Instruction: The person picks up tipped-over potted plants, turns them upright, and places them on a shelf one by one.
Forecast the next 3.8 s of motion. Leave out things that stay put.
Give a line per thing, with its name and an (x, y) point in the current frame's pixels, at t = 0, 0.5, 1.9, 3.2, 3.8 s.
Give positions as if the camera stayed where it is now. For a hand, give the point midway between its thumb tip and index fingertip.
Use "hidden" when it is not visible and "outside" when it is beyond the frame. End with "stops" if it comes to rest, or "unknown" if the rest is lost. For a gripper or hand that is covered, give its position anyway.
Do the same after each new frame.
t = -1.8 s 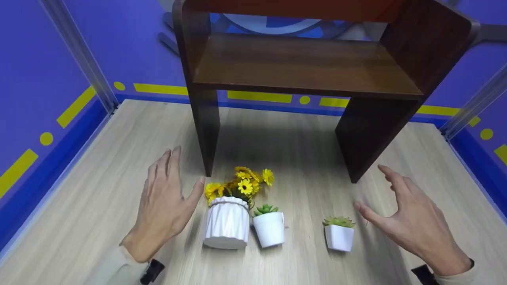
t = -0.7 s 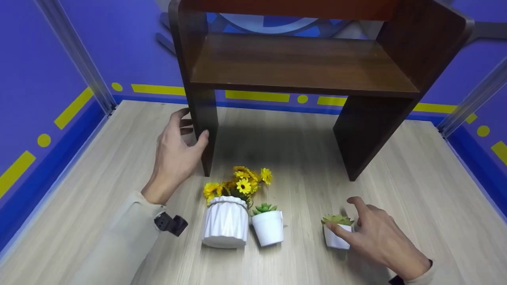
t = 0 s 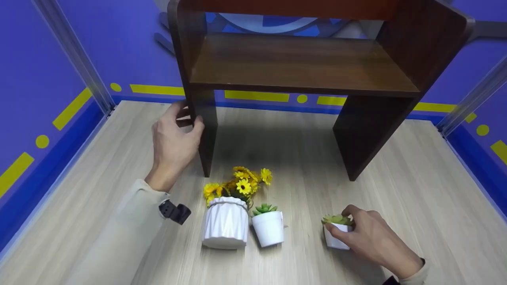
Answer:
pale green succulent in square white pot: (337, 232) (338, 231) (352, 202) (364, 156) (369, 133)
right hand: (336, 225) (339, 225) (349, 202) (366, 157) (371, 133)

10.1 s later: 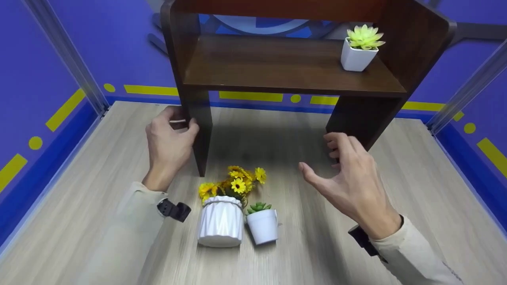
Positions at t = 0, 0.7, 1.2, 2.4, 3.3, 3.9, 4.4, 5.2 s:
green succulent in round white pot: (262, 223) (262, 223) (262, 223) (261, 222) (262, 221) (268, 213) (272, 206) (277, 194)
right hand: (315, 158) (297, 177) (282, 190) (263, 213) (264, 218) (269, 211) (272, 205) (278, 195)

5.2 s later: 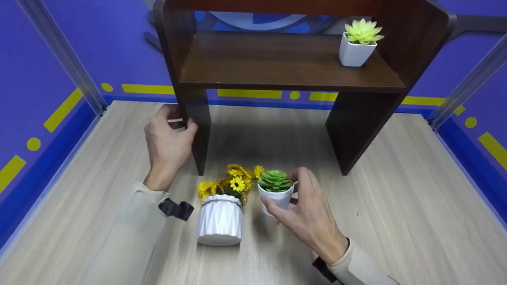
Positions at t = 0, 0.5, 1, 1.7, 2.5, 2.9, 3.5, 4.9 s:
green succulent in round white pot: (276, 192) (278, 184) (284, 174) (287, 161) (292, 143) (295, 133) (299, 116) (301, 66)
right hand: (277, 193) (280, 185) (287, 177) (290, 163) (297, 145) (299, 135) (303, 117) (306, 63)

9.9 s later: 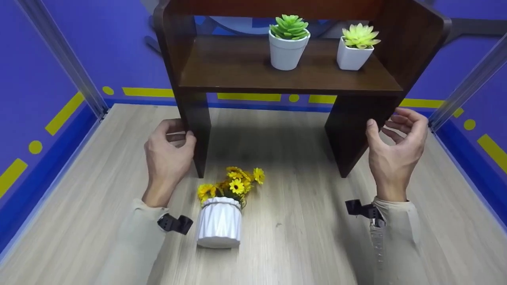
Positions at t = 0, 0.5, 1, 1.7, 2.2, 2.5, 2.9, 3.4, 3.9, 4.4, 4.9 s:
yellow flowers in ribbed white pot: (223, 207) (223, 207) (223, 207) (223, 207) (224, 207) (224, 207) (226, 208) (227, 205) (228, 198) (228, 189) (230, 184)
left hand: (192, 132) (196, 147) (217, 173) (228, 199) (227, 203) (228, 205) (230, 208) (233, 206) (233, 205) (233, 198) (236, 196)
right hand: (385, 118) (389, 120) (384, 122) (378, 124) stops

